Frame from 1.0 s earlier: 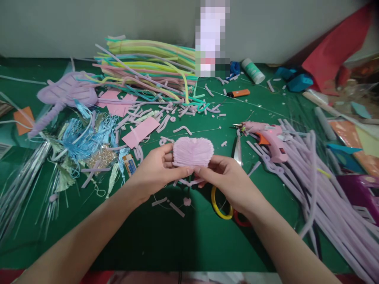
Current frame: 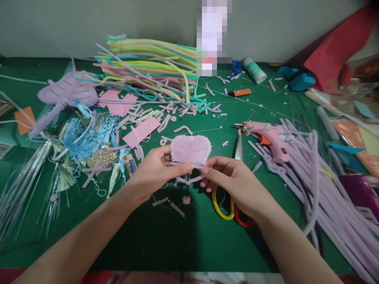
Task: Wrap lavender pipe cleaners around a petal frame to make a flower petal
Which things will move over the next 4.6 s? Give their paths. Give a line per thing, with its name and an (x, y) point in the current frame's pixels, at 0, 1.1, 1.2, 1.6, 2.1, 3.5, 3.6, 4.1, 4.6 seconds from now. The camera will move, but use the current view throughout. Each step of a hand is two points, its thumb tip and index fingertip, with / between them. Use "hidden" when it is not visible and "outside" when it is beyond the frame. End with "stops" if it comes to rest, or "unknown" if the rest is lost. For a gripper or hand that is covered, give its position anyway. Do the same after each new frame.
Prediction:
lavender pipe-cleaner petal on wire stem: (191, 150) (192, 150) (192, 149) (191, 150) (200, 149) (206, 151) (206, 151) (206, 152) (201, 152)
left hand: (198, 169)/(193, 151) (199, 167)/(195, 151) (200, 168)/(195, 151) (199, 168)/(196, 152) (196, 172)/(192, 157) (192, 162)/(185, 154) (188, 157)/(184, 153) (189, 160)/(184, 154) (196, 166)/(194, 162)
right hand: (197, 172)/(202, 173) (196, 170)/(208, 173) (196, 170)/(210, 174) (197, 170)/(209, 174) (199, 165)/(200, 170) (195, 169)/(194, 168) (196, 168)/(194, 168) (195, 169)/(194, 168) (192, 178)/(188, 167)

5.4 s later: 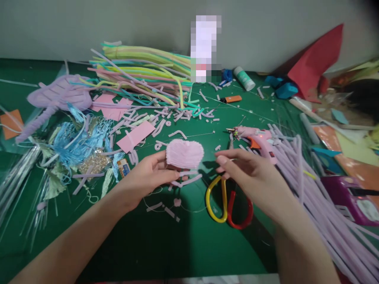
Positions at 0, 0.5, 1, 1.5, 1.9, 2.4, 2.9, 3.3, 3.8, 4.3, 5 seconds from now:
lavender pipe-cleaner petal on wire stem: (185, 155) (179, 154) (178, 152) (174, 147) (176, 150) (177, 151) (177, 150) (177, 150) (177, 151) (176, 151) (191, 155)
pink hot glue gun: (256, 136) (259, 137) (260, 141) (262, 147) (246, 158) (243, 159) (242, 158) (243, 158) (242, 159) (243, 158) (267, 145)
left hand: (186, 173)/(187, 156) (188, 173)/(184, 160) (187, 170)/(183, 160) (182, 165)/(180, 154) (182, 170)/(181, 155) (182, 170)/(181, 155) (182, 171)/(181, 154) (182, 171)/(181, 153) (183, 171)/(182, 155) (183, 170)/(182, 156) (186, 188)/(190, 161)
right hand: (216, 159)/(214, 159) (247, 148)/(266, 149) unknown

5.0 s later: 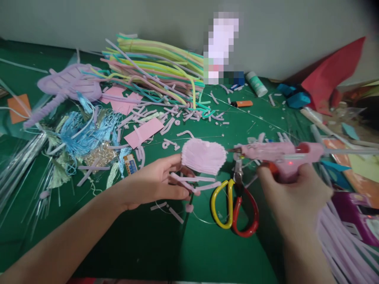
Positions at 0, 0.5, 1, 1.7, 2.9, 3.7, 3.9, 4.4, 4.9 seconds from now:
lavender pipe-cleaner petal on wire stem: (203, 157) (239, 172) (212, 157) (202, 157) (195, 156) (195, 155) (195, 155) (198, 155) (199, 155)
pink hot glue gun: (282, 154) (284, 128) (245, 143) stops
left hand: (197, 190)/(200, 163) (220, 204)/(211, 193) (211, 182)/(200, 179) (201, 178)/(195, 179) (197, 176)/(195, 152) (194, 178)/(195, 151) (193, 180)/(196, 153) (193, 178)/(193, 151) (195, 174)/(194, 152)
right hand: (264, 165)/(283, 179) (257, 145)/(269, 153) (228, 180)/(221, 183) (204, 188)/(207, 194) (208, 174)/(206, 181) (197, 183)/(207, 179) (198, 180)/(208, 178) (190, 179)/(191, 172) (192, 183)/(197, 176)

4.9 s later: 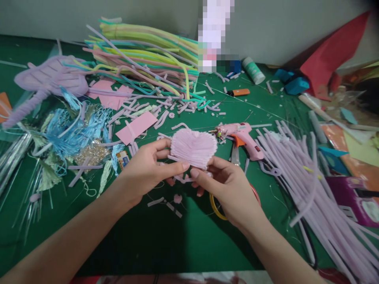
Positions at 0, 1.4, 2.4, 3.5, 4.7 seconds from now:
lavender pipe-cleaner petal on wire stem: (194, 148) (188, 148) stops
left hand: (190, 168)/(189, 145) (194, 169)/(183, 128) (200, 164)/(192, 156) (194, 170)/(185, 161) (200, 167)/(190, 162)
right hand: (186, 177)/(192, 170) (196, 178)/(202, 170) (197, 161)/(197, 165) (194, 166)/(193, 167) (197, 166)/(196, 170)

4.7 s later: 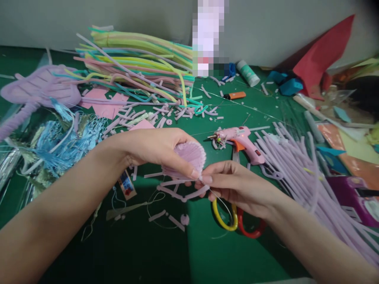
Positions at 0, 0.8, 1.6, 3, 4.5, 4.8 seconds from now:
lavender pipe-cleaner petal on wire stem: (187, 159) (187, 160) (187, 161) (184, 162) (176, 155) (178, 159)
left hand: (204, 181)/(193, 175) (204, 184)/(190, 174) (199, 183)/(190, 173) (204, 168)/(193, 168) (203, 146)/(192, 154) (207, 153)/(191, 157)
right hand: (200, 179)/(199, 182) (201, 182)/(200, 182) (199, 181)/(199, 181) (201, 174)/(198, 182) (205, 154)/(196, 172) (190, 170)/(195, 176)

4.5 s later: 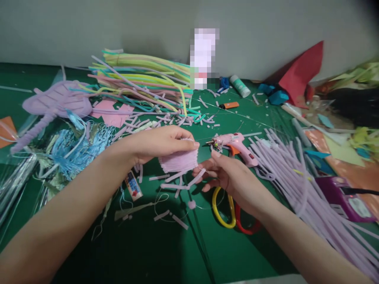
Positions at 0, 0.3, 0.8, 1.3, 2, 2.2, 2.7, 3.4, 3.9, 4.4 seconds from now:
lavender pipe-cleaner petal on wire stem: (179, 158) (181, 161) (173, 159) (174, 148) (187, 162) (191, 155) (194, 153) (197, 155) (196, 156) (196, 159)
left hand: (202, 150)/(193, 157) (206, 156)/(192, 159) (188, 148)/(195, 148) (193, 130)/(188, 132) (202, 138)/(196, 137) (196, 133)/(189, 136) (190, 171)/(193, 159) (192, 175)/(199, 161) (200, 174)/(202, 160) (203, 178)/(203, 165)
right hand: (204, 156)/(196, 173) (192, 171)/(196, 176) (203, 201)/(203, 164) (248, 165)/(222, 169) (195, 187)/(194, 185) (196, 180)/(197, 180) (196, 181)/(199, 180) (196, 180)/(193, 174) (218, 162)/(206, 177) (211, 168)/(209, 179)

